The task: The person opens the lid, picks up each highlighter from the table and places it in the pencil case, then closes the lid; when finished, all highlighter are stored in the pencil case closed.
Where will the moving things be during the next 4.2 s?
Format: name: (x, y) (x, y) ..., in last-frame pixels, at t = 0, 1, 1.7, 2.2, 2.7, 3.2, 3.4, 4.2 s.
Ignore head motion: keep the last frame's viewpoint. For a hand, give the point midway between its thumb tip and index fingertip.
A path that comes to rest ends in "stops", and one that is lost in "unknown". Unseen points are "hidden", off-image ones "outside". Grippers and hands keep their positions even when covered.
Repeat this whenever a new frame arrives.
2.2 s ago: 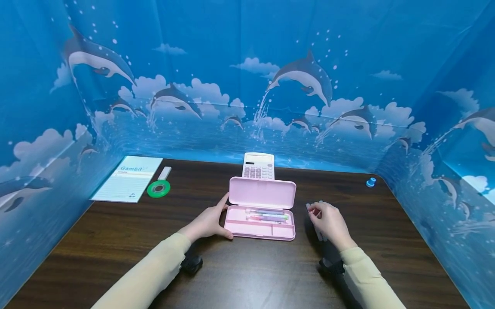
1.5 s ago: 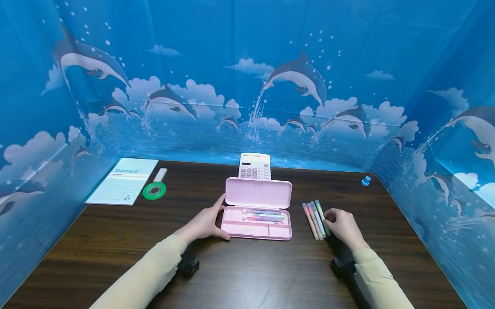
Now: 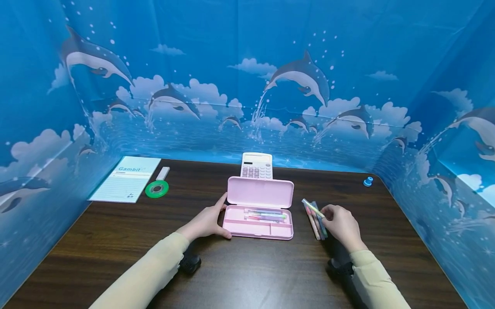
yellow-green highlighter: (314, 209) (281, 213) (256, 219) (244, 224) (249, 227) stops
right hand: (317, 218) (284, 219) (255, 221) (246, 225) (256, 219) (288, 215) (302, 215) (316, 220)

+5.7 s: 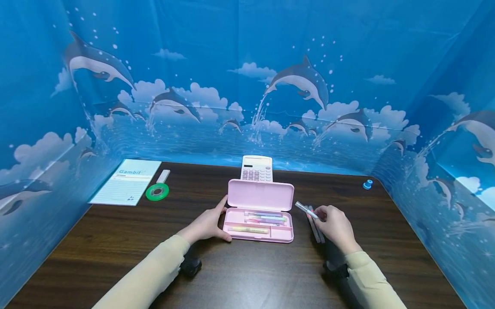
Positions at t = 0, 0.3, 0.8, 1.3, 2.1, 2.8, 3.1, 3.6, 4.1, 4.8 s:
light blue highlighter: (307, 211) (297, 213) (276, 218) (257, 224) (249, 234) stops
right hand: (310, 218) (299, 218) (279, 222) (258, 226) (252, 226) (281, 220) (297, 219) (312, 224) (313, 226) (316, 228)

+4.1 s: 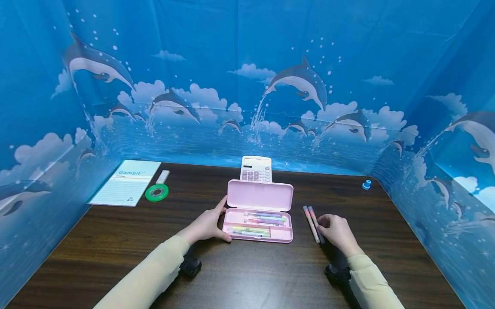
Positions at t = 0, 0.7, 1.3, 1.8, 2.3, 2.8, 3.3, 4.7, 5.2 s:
pink-peach highlighter: (316, 223) (317, 220) (312, 216) (296, 216) (276, 220) (257, 224) (245, 225) (249, 227) (249, 227)
right hand: (313, 226) (315, 228) (314, 223) (298, 222) (279, 224) (260, 227) (247, 227) (288, 219) (307, 222)

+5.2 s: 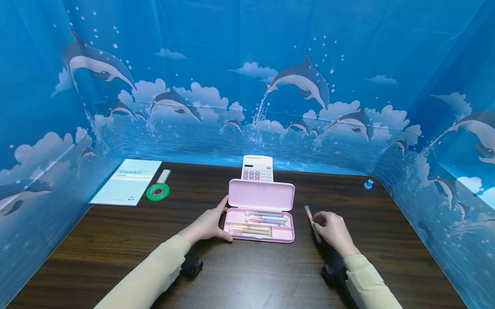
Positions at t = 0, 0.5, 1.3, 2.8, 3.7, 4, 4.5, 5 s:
pink-peach highlighter: (312, 223) (312, 223) (312, 222) (263, 220) (248, 225) stops
right hand: (308, 222) (310, 226) (312, 229) (266, 225) (251, 226) (260, 222) (284, 214) (286, 212)

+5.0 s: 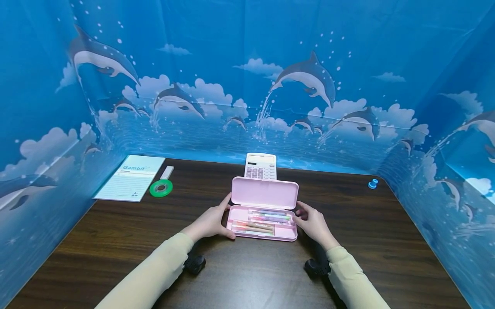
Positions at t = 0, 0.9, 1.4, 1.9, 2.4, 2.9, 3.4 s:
pink pencil case: (263, 209) (264, 214) (263, 219) stops
right hand: (290, 211) (290, 206) (291, 207) (285, 217) (284, 221) stops

